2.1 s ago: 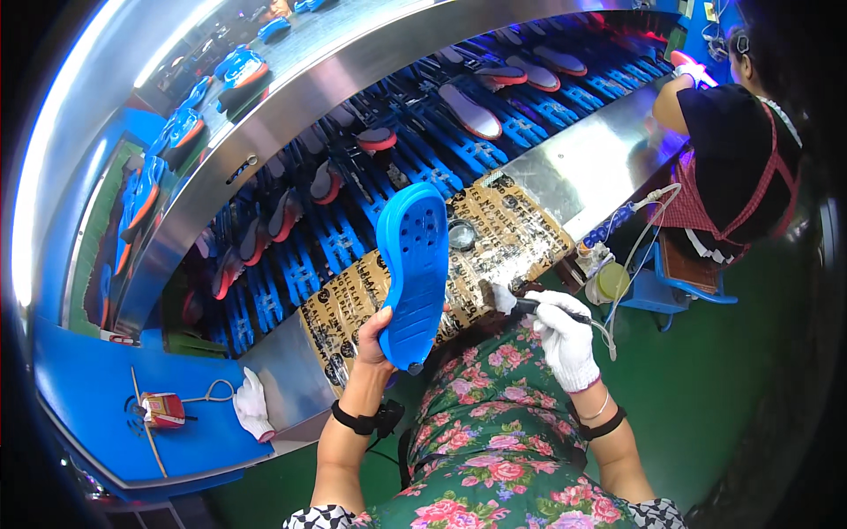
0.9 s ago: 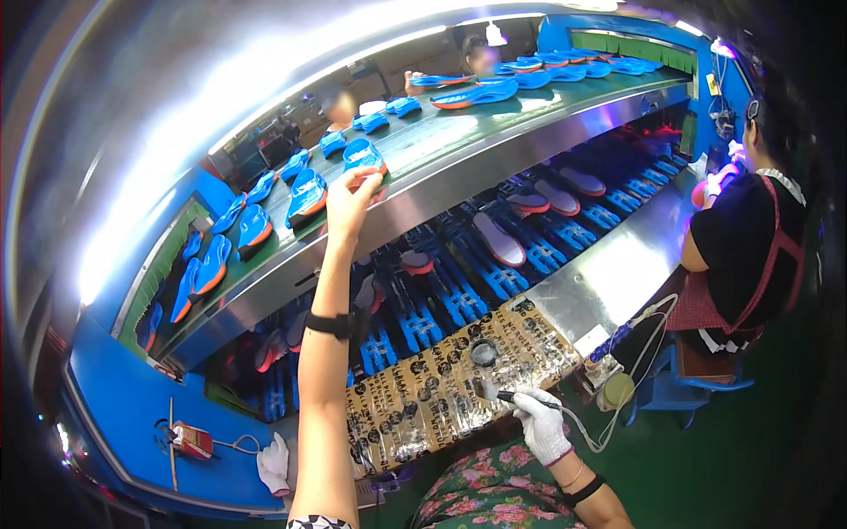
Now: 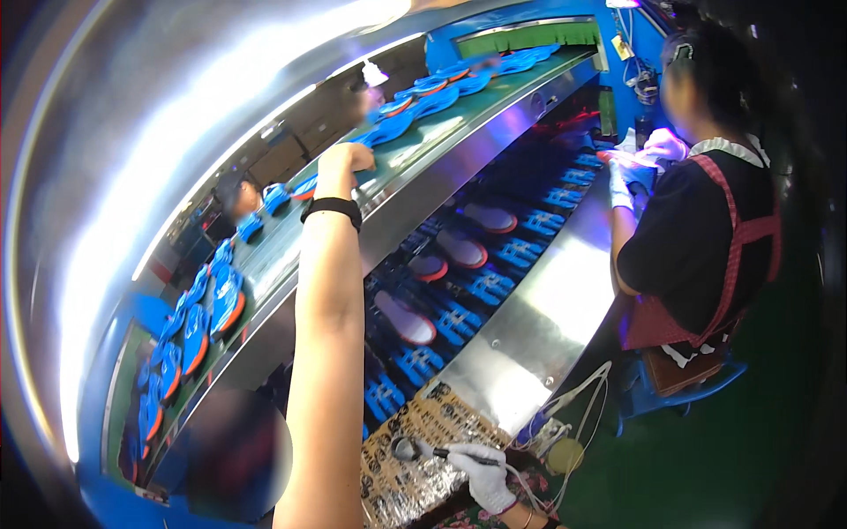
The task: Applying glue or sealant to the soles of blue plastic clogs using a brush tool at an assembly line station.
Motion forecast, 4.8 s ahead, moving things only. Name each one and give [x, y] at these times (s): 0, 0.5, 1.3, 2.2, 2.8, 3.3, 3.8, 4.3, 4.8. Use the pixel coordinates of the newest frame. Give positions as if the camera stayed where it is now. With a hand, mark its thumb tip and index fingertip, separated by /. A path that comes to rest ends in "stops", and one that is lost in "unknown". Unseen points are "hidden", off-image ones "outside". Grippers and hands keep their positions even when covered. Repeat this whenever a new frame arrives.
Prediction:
blue shoe sole with orange trim: [312, 185] [346, 160] [347, 185] [380, 511] [389, 509] [380, 509] [378, 505] [386, 501] [361, 507]
glue brush with black handle and feed tube: [443, 454] [450, 453] [434, 469] [426, 446] [363, 504] [355, 503] outside [366, 527] outside
left hand: [374, 171]/[369, 152] [350, 173]/[349, 170] [346, 198]/[334, 197] [379, 517]/[400, 491] [346, 501]/[389, 479] [342, 513]/[379, 481] [343, 517]/[369, 493] [340, 511]/[382, 489] [323, 508]/[388, 505]
right hand: [452, 459]/[450, 451] [456, 459]/[452, 451] [438, 471]/[434, 462] [435, 447]/[433, 435] [376, 514]/[369, 505] [370, 523]/[353, 514] outside outside outside

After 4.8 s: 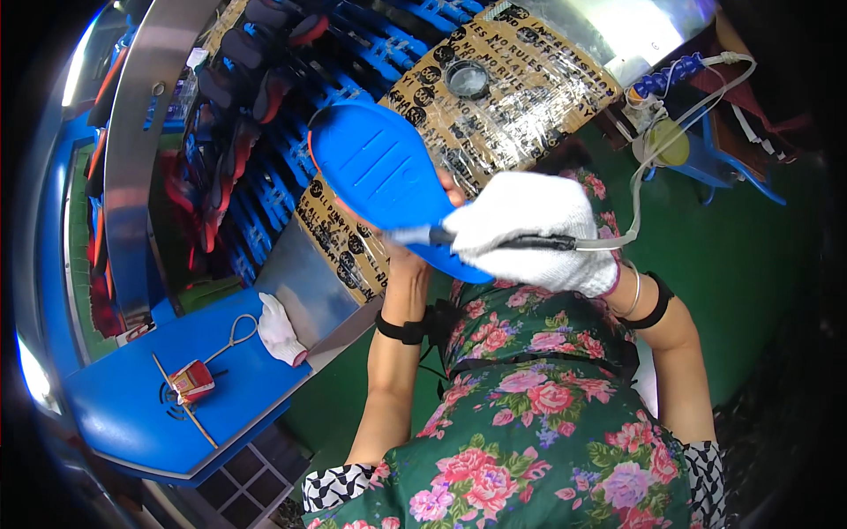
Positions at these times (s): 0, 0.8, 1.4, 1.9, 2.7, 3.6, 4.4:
blue shoe sole with orange trim: [394, 189] [374, 173] [401, 162] [397, 148] [440, 194] [462, 170] [430, 137]
glue brush with black handle and feed tube: [457, 238] [456, 241] [461, 256] [482, 208] [486, 171] [465, 123] [461, 176]
left hand: [332, 206]/[439, 177] [308, 196]/[398, 154] [322, 150]/[429, 125] [357, 137]/[417, 115] [391, 227]/[453, 176] [437, 193]/[482, 156] [406, 170]/[465, 128]
right hand: [476, 252]/[464, 238] [476, 276]/[466, 265] [486, 287]/[469, 283] [500, 214]/[491, 198] [502, 183]/[488, 156] [492, 191]/[463, 155] [494, 212]/[486, 198]

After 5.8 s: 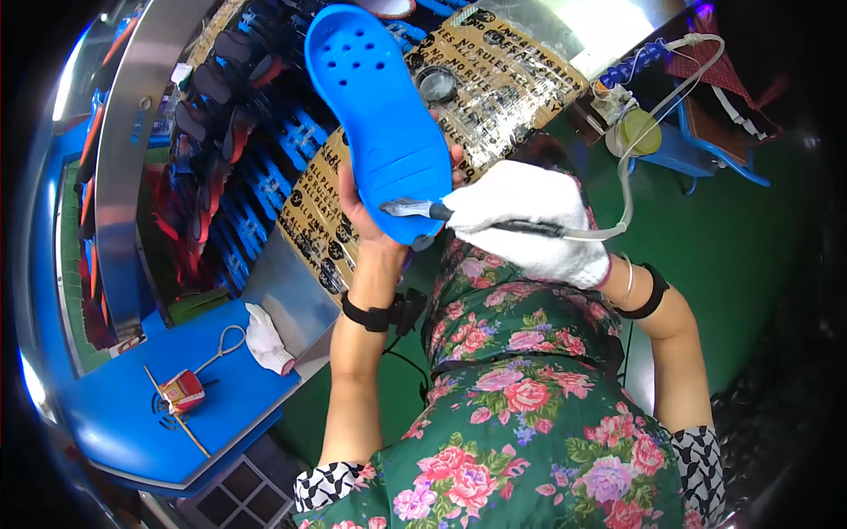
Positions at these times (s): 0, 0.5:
blue shoe sole with orange trim: [381, 126] [416, 123]
glue brush with black handle and feed tube: [450, 214] [434, 247]
left hand: [317, 172]/[400, 111] [341, 141]/[428, 113]
right hand: [470, 240]/[462, 220] [471, 285]/[448, 278]

